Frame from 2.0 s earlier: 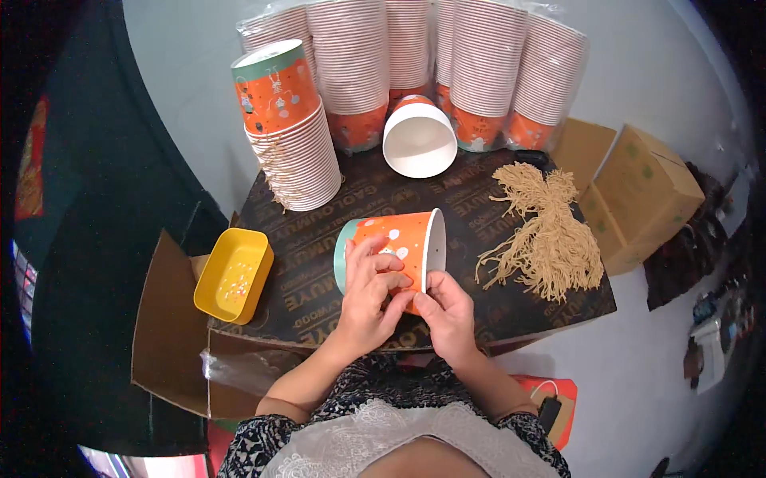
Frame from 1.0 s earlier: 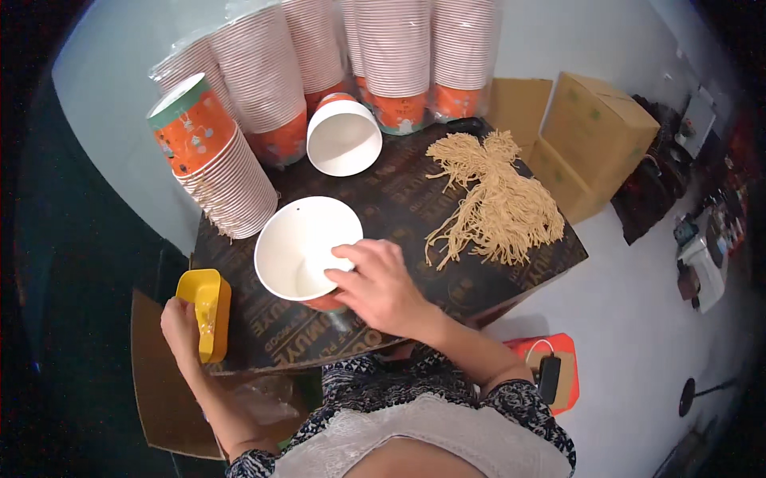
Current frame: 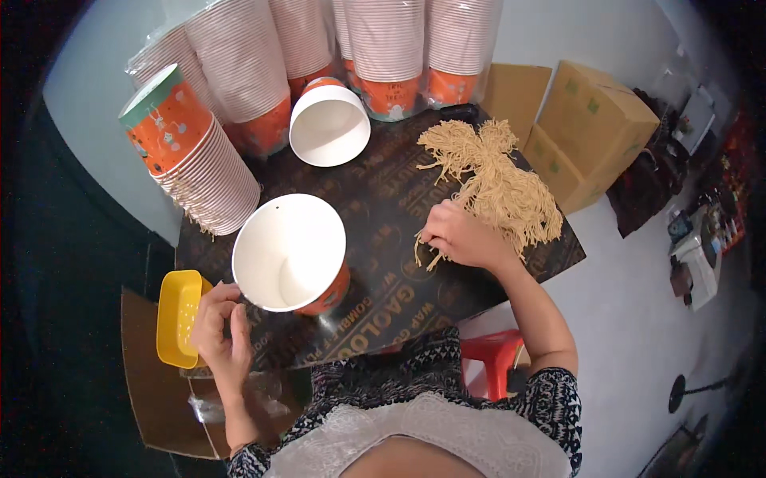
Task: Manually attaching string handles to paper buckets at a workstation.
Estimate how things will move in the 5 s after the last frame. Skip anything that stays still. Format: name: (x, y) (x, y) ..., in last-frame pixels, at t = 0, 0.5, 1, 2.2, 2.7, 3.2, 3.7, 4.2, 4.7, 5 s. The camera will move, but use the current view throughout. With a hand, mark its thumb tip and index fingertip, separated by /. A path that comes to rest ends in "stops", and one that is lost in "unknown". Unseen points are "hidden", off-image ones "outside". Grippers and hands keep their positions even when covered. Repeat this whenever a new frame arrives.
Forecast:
orange paper bucket with white interior: (293, 257) (299, 254) (308, 270) (285, 238) (285, 238) (285, 238) (284, 235) (277, 259) stops
single tan string: hidden hidden (437, 253) (427, 246) (414, 283) (404, 313) (408, 289) (404, 287) stops
left hand: (236, 305)/(236, 311) (252, 308)/(249, 312) (368, 340)/(364, 338) (380, 279)/(373, 286) (373, 333)/(361, 341) (337, 326)/(326, 340) (292, 276)/(283, 262) (287, 298)/(285, 295) (287, 274)/(290, 271) (299, 279)/(308, 262)
right hand: (431, 240)/(431, 237) (421, 256)/(419, 252) (429, 250)/(432, 248) (428, 249)/(427, 225) (410, 309)/(402, 293) (354, 341)/(358, 338) (346, 292)/(353, 301) (338, 287)/(347, 297) (331, 283)/(338, 292) (328, 279)/(335, 288)

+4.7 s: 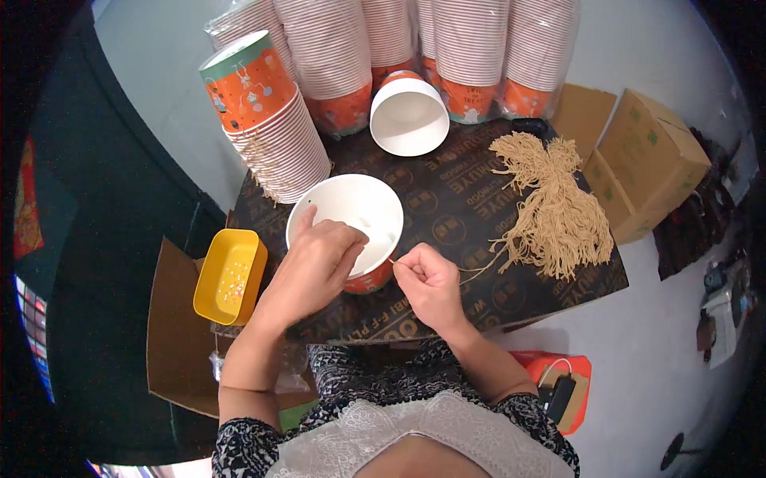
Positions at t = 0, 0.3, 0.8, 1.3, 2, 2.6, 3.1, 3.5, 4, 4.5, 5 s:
single tan string: (463, 282) (460, 281) (459, 278) (453, 266) (418, 236) (412, 246) (410, 247) (409, 244) (409, 233) (406, 245) (403, 242)
left hand: (357, 247)/(359, 244) (367, 253)/(378, 239) (369, 252)/(368, 251) (375, 250)/(373, 259) (392, 250)/(387, 254) (386, 243)/(388, 238) (388, 242)/(389, 236) (394, 245)/(388, 241) (392, 239)/(388, 245) (388, 236)/(385, 250) (383, 240)/(382, 242)
right hand: (395, 264)/(401, 273) (393, 260)/(399, 269) (396, 261)/(397, 268) (398, 269)/(392, 264) (404, 252)/(406, 248) (398, 255)/(397, 239) (397, 252)/(401, 243) (396, 243)/(398, 236) (407, 232)/(407, 228) (396, 248)/(398, 238) (398, 248)/(399, 239)

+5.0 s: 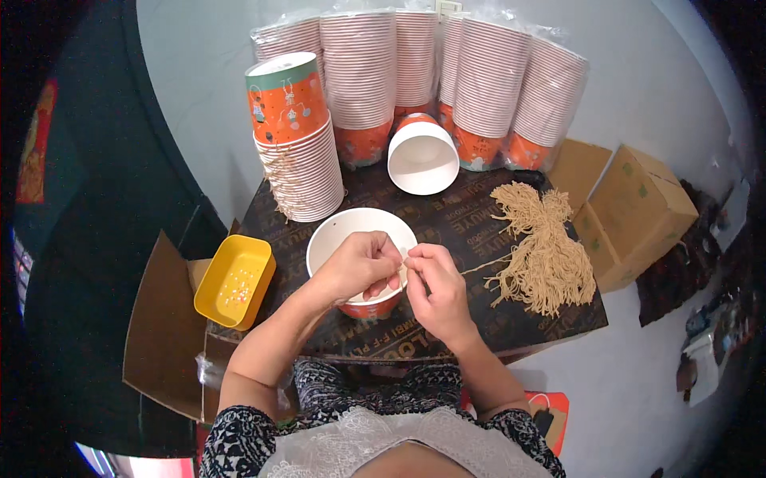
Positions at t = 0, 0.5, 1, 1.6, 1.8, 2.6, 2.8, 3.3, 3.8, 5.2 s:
orange paper bucket with white interior: (363, 261) (363, 262) (363, 260) (357, 258) (351, 255) (353, 250) (361, 245) (360, 248) (364, 251) (378, 252)
single tan string: (414, 270) (413, 272) (414, 275) (414, 265) (413, 257) (424, 259) (421, 258) (402, 267) (404, 267) (415, 296)
left hand: (396, 266)/(395, 268) (396, 270)/(396, 267) (397, 271)/(399, 269) (399, 275)/(403, 264) (389, 272)/(394, 259) (379, 288)/(379, 276) (375, 281)/(373, 272) (381, 285)/(379, 276) (377, 270)/(372, 268) (389, 290)/(388, 285)
right hand: (408, 274)/(411, 267) (408, 273)/(412, 271) (404, 282)/(405, 275) (414, 277)/(412, 256) (413, 276)/(410, 254) (404, 271)/(403, 234) (407, 269)/(403, 237) (397, 273)/(385, 262) (393, 284)/(397, 281) (412, 293)/(414, 294)

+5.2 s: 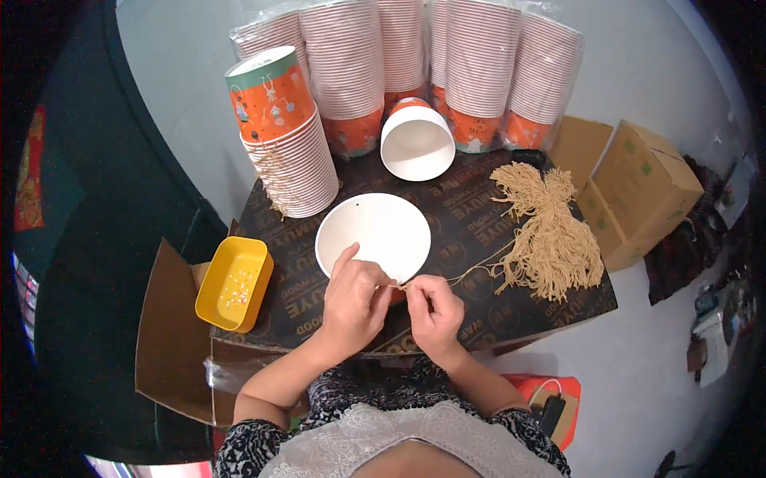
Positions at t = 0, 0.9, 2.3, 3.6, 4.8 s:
orange paper bucket with white interior: (373, 244) (375, 241) (405, 271) (353, 243) (353, 243)
single tan string: (413, 288) (413, 300) (478, 231) (412, 246) (406, 234)
left hand: (386, 284)/(383, 279) (390, 284)/(388, 282) (350, 308)/(361, 296) (389, 322)/(388, 333) (364, 314)/(363, 324)
right hand: (410, 285)/(411, 286) (409, 287)/(405, 284) (484, 231)/(479, 232) (428, 269)/(421, 252) (392, 287)/(401, 291)

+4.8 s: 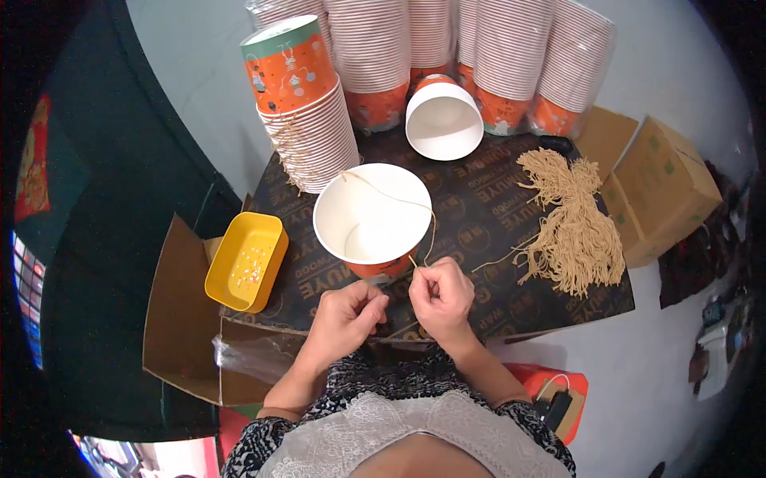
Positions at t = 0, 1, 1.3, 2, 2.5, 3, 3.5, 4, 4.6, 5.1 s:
orange paper bucket with white interior: (373, 222) (374, 221) (375, 220) (373, 225) (371, 231) (366, 231) (373, 235) stops
single tan string: (431, 215) (429, 210) (430, 212) (429, 215) (425, 217) (420, 216) (407, 227) (403, 226) (412, 243) (412, 242)
left hand: (383, 298)/(381, 308) (386, 238)/(403, 219) (400, 256)/(405, 256) (405, 248)/(405, 260) (400, 258)/(393, 261) (412, 254)/(401, 266) (415, 256)/(406, 264) (416, 257)/(408, 264) (417, 256)/(411, 255) (413, 264)/(408, 256)
right hand: (413, 271)/(423, 276) (411, 253)/(417, 258) (408, 257)/(416, 259) (418, 262)/(422, 263) (417, 263)/(421, 264) (415, 270)/(416, 267) (436, 242)/(432, 225) (430, 233)/(424, 217) (426, 257)/(428, 250) (424, 258)/(426, 252)

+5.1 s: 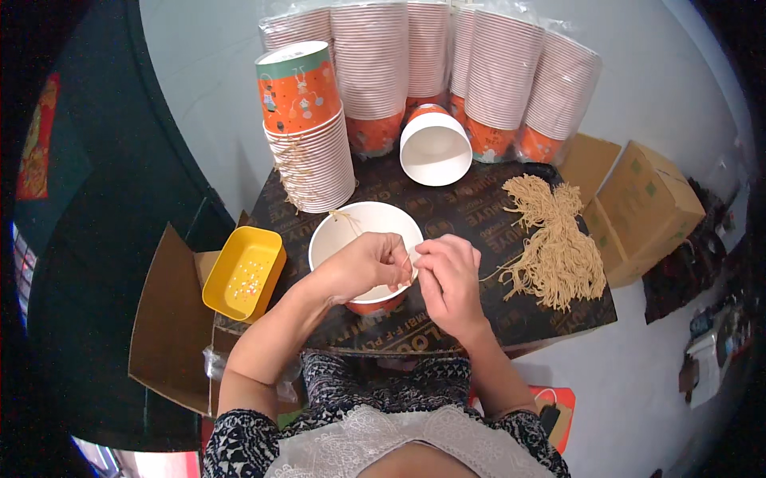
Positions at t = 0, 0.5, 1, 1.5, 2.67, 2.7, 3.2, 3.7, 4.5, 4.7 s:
orange paper bucket with white interior: (367, 256) (368, 253) (368, 255) (374, 249) (386, 244) (386, 244) (391, 242) (395, 241) (403, 243) (404, 246)
single tan string: (407, 259) (365, 244) (409, 270) (404, 276) (399, 250) (399, 250) (401, 248) (406, 249) (439, 259) (431, 264)
left hand: (408, 280)/(403, 273) (406, 275)/(400, 271) (405, 274)/(396, 272) (404, 262)/(395, 261) (405, 294)/(403, 291) (405, 294)/(404, 291) (407, 282)/(404, 278) (407, 282)/(405, 275) (384, 284)/(386, 282) (365, 255)/(353, 247)
right hand: (418, 274)/(420, 268) (418, 273)/(414, 265) (417, 277)/(419, 271) (423, 289)/(423, 285) (421, 278)/(423, 279) (421, 278)/(423, 279) (413, 287)/(415, 282) (419, 281)/(413, 283) (443, 277)/(444, 279) (428, 289)/(429, 292)

